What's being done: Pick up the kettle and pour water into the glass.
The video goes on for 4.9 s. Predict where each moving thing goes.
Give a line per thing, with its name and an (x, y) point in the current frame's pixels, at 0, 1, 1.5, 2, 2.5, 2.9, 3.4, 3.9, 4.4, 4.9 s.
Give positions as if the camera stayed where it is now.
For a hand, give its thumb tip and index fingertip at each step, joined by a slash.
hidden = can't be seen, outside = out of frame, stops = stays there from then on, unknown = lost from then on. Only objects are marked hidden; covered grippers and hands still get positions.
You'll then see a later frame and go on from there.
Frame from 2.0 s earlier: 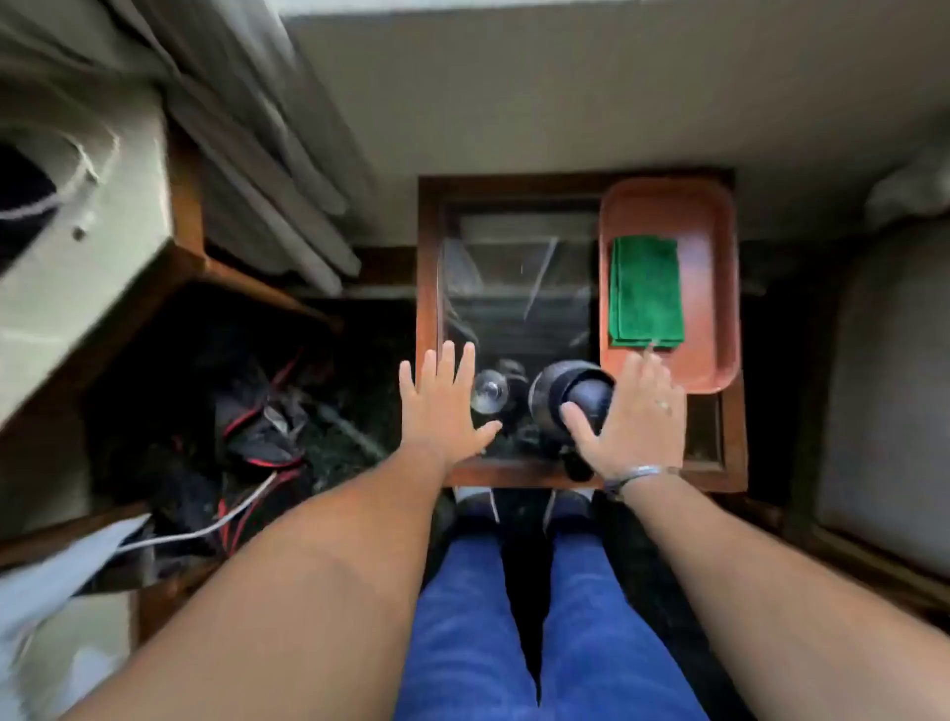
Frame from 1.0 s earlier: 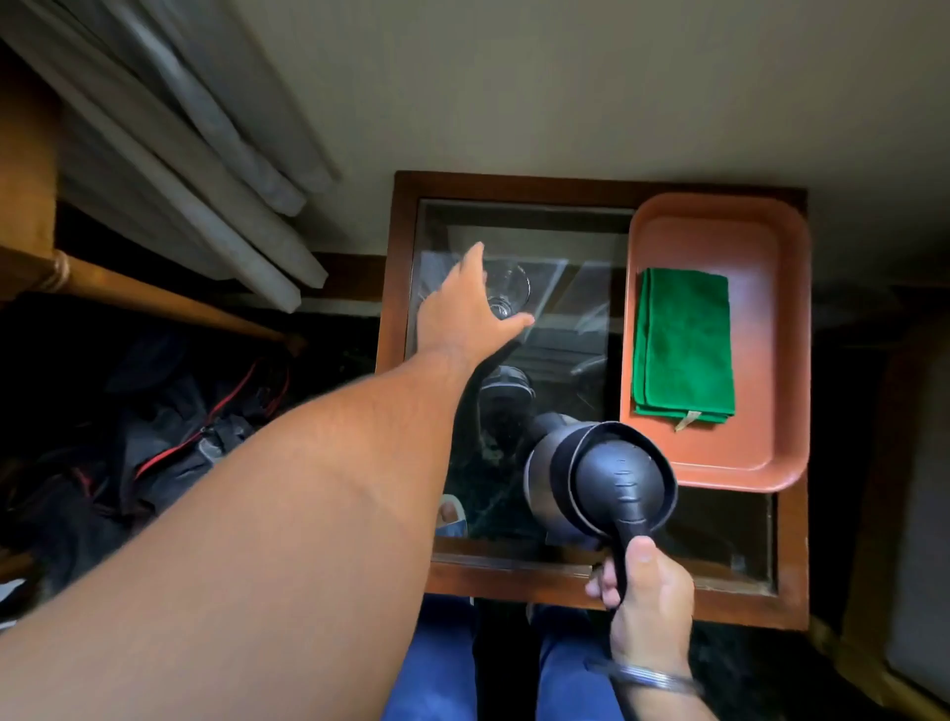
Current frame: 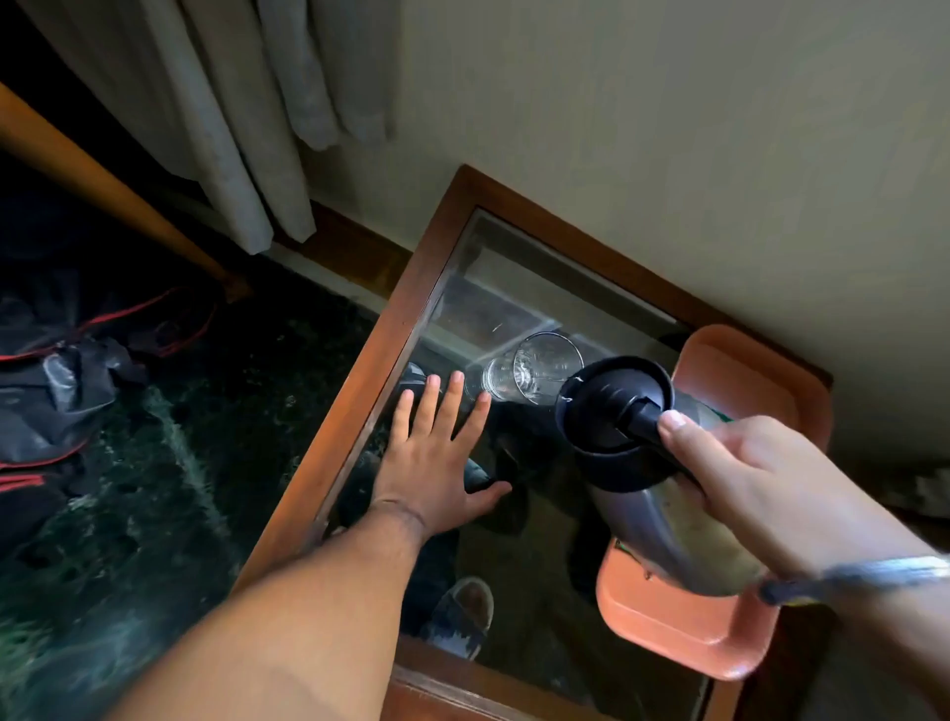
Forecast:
steel kettle with black lid: (653, 473) (681, 447) (685, 438) (689, 439) (691, 437) (694, 439) (700, 441) (702, 449) (701, 441) (700, 439)
right hand: (659, 408)/(723, 511) (619, 354)/(697, 426) (613, 346)/(692, 413) (600, 345)/(688, 407) (595, 345)/(688, 400) (593, 345)/(683, 399) (587, 346)/(674, 400) (583, 349)/(671, 398) (581, 337)/(664, 378) (586, 336)/(668, 382)

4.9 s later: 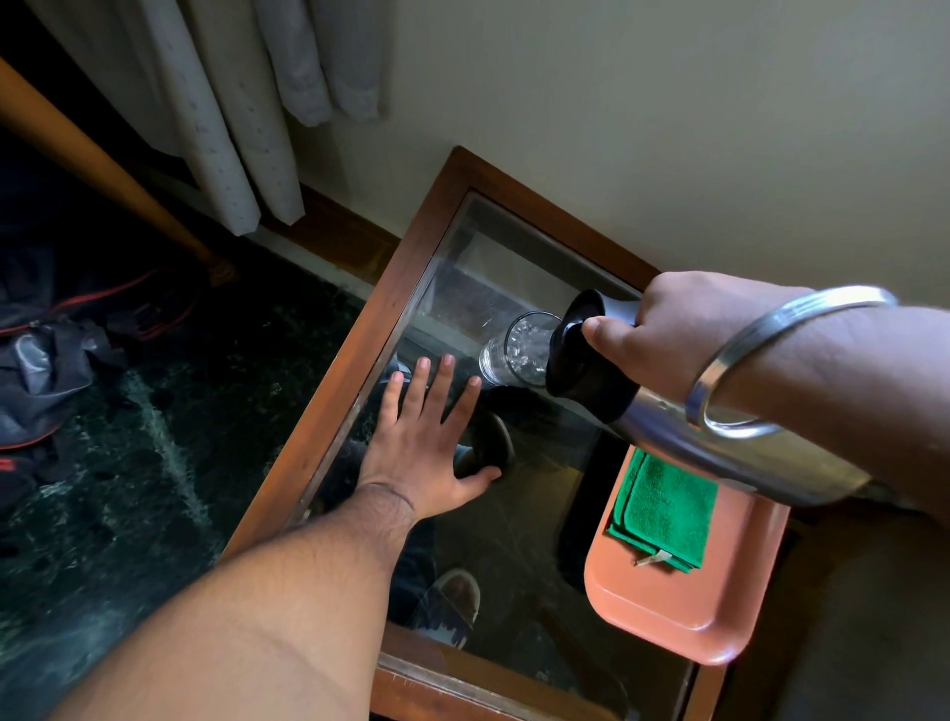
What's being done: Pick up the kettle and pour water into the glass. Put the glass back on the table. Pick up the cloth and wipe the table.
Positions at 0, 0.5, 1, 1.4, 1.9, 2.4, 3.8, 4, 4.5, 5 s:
steel kettle with black lid: (690, 416) (682, 424) (597, 457) (532, 511) (510, 572) (511, 568) (520, 581) stops
clear drinking glass: (522, 349) (522, 349) (522, 349) (522, 349) (532, 345) (394, 520) (376, 547) stops
folded green cloth: (663, 508) (663, 508) (663, 508) (663, 508) (663, 508) (663, 508) (671, 466) (655, 413) (552, 387) (523, 414)
left hand: (498, 467)/(471, 368) (498, 468)/(471, 370) (498, 468)/(477, 372) (532, 337)/(512, 246) (554, 407)/(569, 315) (420, 596)/(431, 491) (463, 414)/(457, 331) (457, 415)/(447, 332) (439, 424)/(423, 328) (435, 428)/(419, 327)
right hand: (579, 309)/(661, 353) (587, 309)/(656, 375) (705, 363)/(636, 481) (715, 624)/(622, 649) outside outside (682, 436)/(692, 424) (663, 387)/(678, 360) (515, 357)/(552, 308) (495, 431)/(472, 379)

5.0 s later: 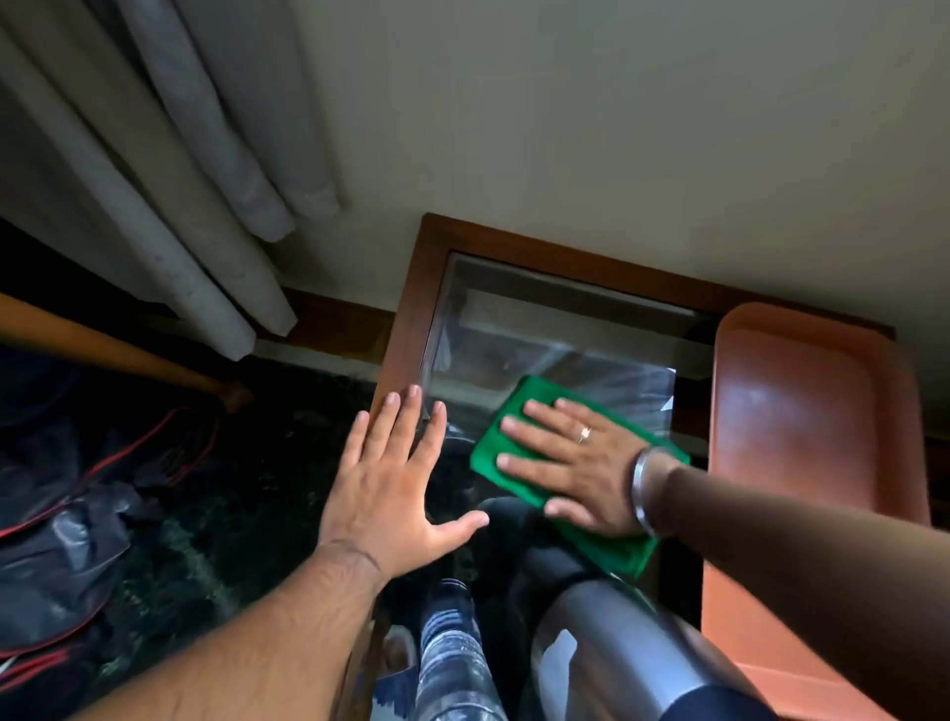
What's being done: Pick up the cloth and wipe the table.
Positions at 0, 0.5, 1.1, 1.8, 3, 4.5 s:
folded green cloth: (576, 473) (592, 430) (531, 515) (535, 452) (601, 384) (840, 517)
left hand: (482, 517)/(436, 407) (483, 513)/(431, 409) (469, 322)/(487, 281) (466, 322)/(485, 282) (466, 323)/(483, 283) (699, 443)/(716, 359)
right hand: (550, 502)/(508, 447) (549, 441)/(533, 378) (518, 542)/(460, 521) (501, 460)/(480, 397) (562, 400)/(531, 340) (744, 507)/(764, 440)

